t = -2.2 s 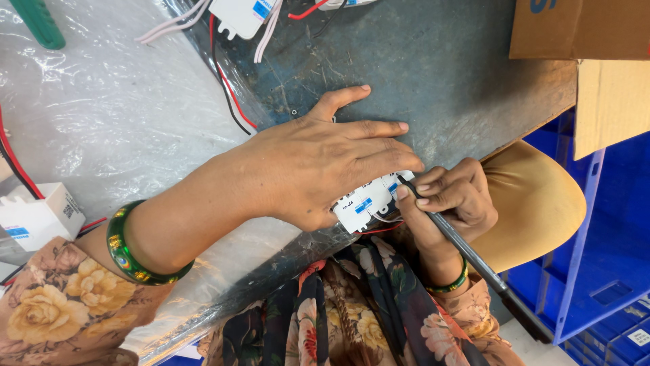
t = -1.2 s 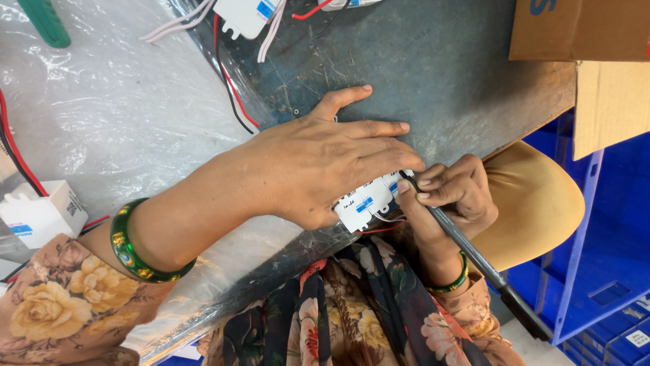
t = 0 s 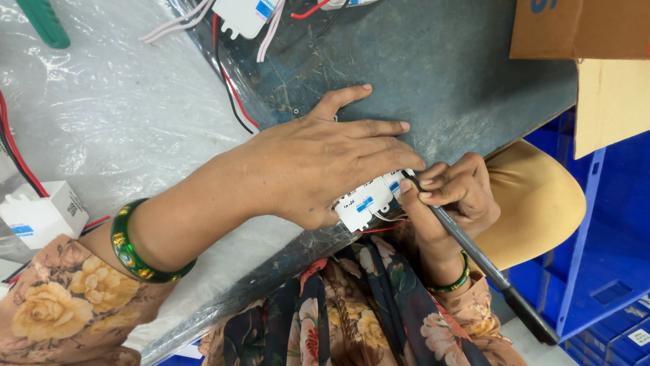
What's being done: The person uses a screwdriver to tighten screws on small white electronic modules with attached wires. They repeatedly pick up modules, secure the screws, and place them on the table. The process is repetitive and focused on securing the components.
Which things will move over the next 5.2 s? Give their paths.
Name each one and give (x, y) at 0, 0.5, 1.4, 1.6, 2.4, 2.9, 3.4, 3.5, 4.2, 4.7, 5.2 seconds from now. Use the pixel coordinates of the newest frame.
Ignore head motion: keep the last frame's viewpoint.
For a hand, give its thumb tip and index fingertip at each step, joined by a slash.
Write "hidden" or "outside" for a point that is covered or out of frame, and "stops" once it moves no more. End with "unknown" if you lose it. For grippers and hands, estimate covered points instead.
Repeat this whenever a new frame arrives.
black marker pen: (479, 257) (476, 254) (476, 256) (498, 241) (590, 269) (563, 262) (549, 223) (538, 208) (538, 204) (578, 237) (567, 223)
bunch of white wired modules: (373, 198) (372, 195) (373, 196) (377, 196) (365, 123) outside outside stops
white wired module with blue label: hidden hidden hidden hidden hidden hidden outside outside outside (497, 159) (452, 186)
left hand: (334, 219)/(418, 162) (333, 219)/(419, 161) (337, 222)/(420, 162) (337, 224)/(422, 165) (353, 202)/(449, 128) unknown
right hand: (404, 179)/(427, 196) (402, 179)/(426, 197) (402, 183)/(428, 199) (432, 184)/(458, 200) (593, 207)/(584, 206) (549, 203)/(541, 210) (528, 163)/(511, 183) (510, 148)/(500, 161) (531, 149)/(508, 153) (641, 205)/(570, 201) (617, 197)/(562, 193)

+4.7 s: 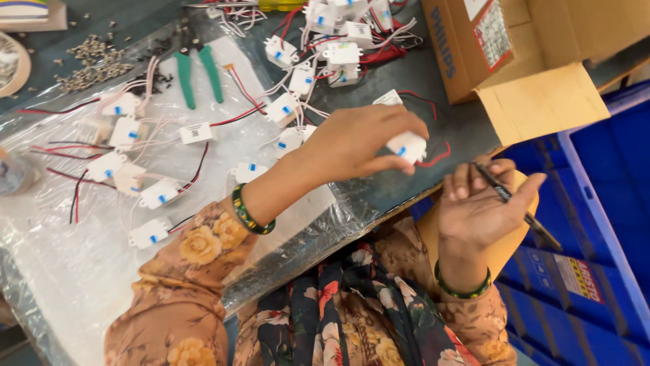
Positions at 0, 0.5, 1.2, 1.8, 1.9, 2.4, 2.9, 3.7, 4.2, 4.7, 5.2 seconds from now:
black marker pen: (517, 206) (514, 205) (421, 196) (427, 190) (428, 190) (412, 207) (407, 210) (408, 201) (411, 201) (398, 196) (408, 193)
white wired module with blue label: (407, 147) (398, 170) (406, 166) (408, 159) (403, 167) (394, 172) (394, 171) (402, 159) (405, 157) (398, 152) (406, 149)
white wired module with blue label: (291, 140) (291, 140) (326, 101) (377, 180) (379, 180) (376, 184) (381, 182) (387, 168) (390, 167) (386, 162) (394, 160)
white wired module with blue label: hidden hidden hidden (280, 137) (280, 137) (280, 137) (280, 137) (325, 155) (365, 177) (371, 177) (375, 175)
left hand: (404, 175)/(410, 138) (344, 160)/(351, 122) (324, 123)/(318, 95) (365, 186)/(379, 176) (366, 184)/(379, 173) (365, 194)/(371, 178) (275, 149)/(284, 113) (323, 181)/(324, 133) (351, 185)/(354, 176) (343, 175)/(358, 169) (340, 192)/(360, 148)
right hand: (544, 176)/(490, 180) (540, 181)/(492, 182) (391, 179)/(414, 160) (400, 166)/(415, 153) (401, 169)/(414, 155) (384, 189)/(399, 174) (377, 196)/(396, 176) (383, 182)/(404, 169) (376, 194)/(406, 168) (371, 194)/(393, 170) (381, 192)/(406, 160)

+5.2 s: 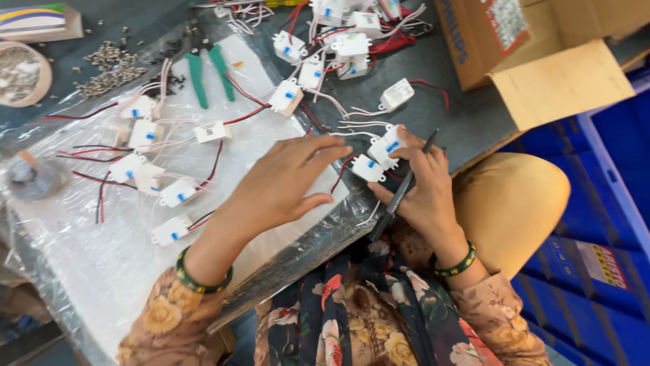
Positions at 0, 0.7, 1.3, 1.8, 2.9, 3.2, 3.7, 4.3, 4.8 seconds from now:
black marker pen: (403, 186) (392, 203) (464, 204) (424, 219) (406, 245) (406, 246) (408, 247) (408, 246) (413, 247)
white wired module with blue label: (394, 141) (379, 162) (381, 172) (382, 176) (381, 182) stops
white wired module with blue label: (384, 153) (369, 174) (371, 185) (371, 187) (370, 195) stops
white wired module with blue label: (368, 169) (356, 192) (360, 203) (361, 206) (362, 213) stops
left hand: (327, 195)/(340, 148) (347, 210)/(380, 144) (348, 215)/(381, 157) (344, 221)/(383, 160) (350, 217)/(378, 170) stops
right hand: (375, 186)/(397, 151) (363, 211)/(381, 159) (450, 194)/(438, 146) (383, 201)/(389, 198) (351, 215)/(365, 218) (351, 216)/(364, 218) (352, 217)/(364, 219) (352, 216)/(364, 218) (357, 215)/(370, 218)

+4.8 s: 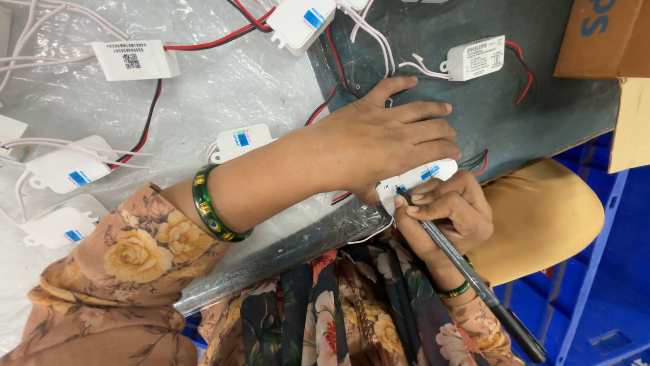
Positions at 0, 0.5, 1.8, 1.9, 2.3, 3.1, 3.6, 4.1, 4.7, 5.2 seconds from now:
black marker pen: (471, 274) (465, 271) (465, 268) (465, 268) (469, 271) (471, 272) (488, 268) stops
right hand: (396, 196)/(417, 211) (393, 195)/(414, 211) (395, 192)/(415, 206) (394, 194)/(415, 208) (395, 194)/(416, 208) (397, 194)/(419, 207) (416, 193)/(437, 208) (410, 188)/(434, 204) stops

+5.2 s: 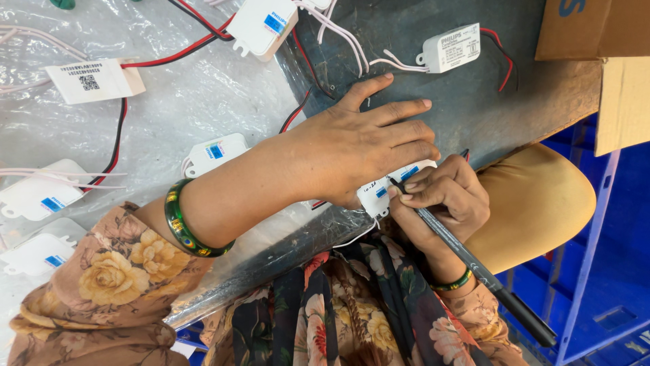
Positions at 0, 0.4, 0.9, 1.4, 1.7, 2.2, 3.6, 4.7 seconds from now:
black marker pen: (471, 261) (475, 260) (472, 261) (472, 259) (472, 258) (475, 262) (498, 256) (488, 250)
left hand: (357, 197)/(427, 156) (360, 195)/(427, 155) (361, 194)/(427, 157) (360, 194)/(428, 156) (360, 196)/(427, 156) (359, 196)/(427, 156) (351, 200)/(430, 156) (359, 198)/(452, 144)
right hand: (391, 187)/(415, 200) (397, 186)/(418, 200) (394, 188)/(415, 199) (395, 185)/(417, 198) (395, 184)/(417, 197) (395, 185)/(416, 198) (420, 180)/(441, 196) (414, 179)/(432, 190)

